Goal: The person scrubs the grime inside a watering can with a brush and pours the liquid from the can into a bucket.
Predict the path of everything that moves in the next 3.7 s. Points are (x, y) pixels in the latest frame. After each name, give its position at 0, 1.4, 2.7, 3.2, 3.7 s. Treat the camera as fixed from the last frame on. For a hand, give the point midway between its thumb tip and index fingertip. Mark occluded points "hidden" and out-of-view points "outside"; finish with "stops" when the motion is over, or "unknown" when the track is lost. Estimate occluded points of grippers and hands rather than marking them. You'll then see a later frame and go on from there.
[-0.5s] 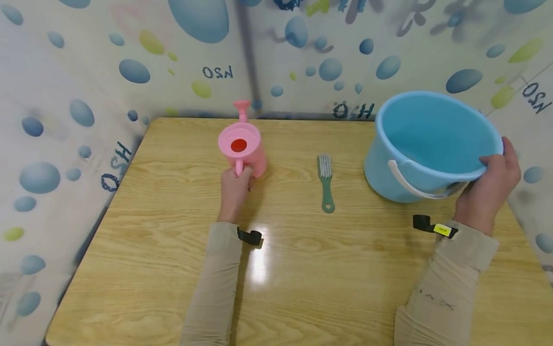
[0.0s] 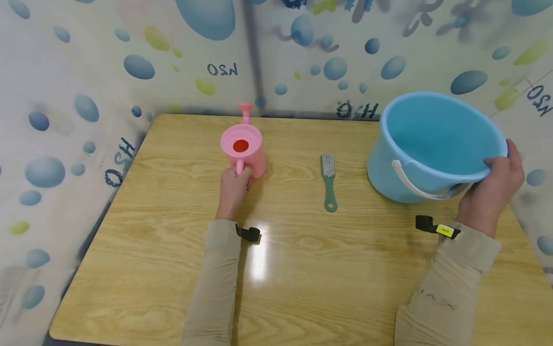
pink watering can: (244, 151) (238, 153) (235, 156) stops
left hand: (245, 175) (244, 175) (228, 178) unknown

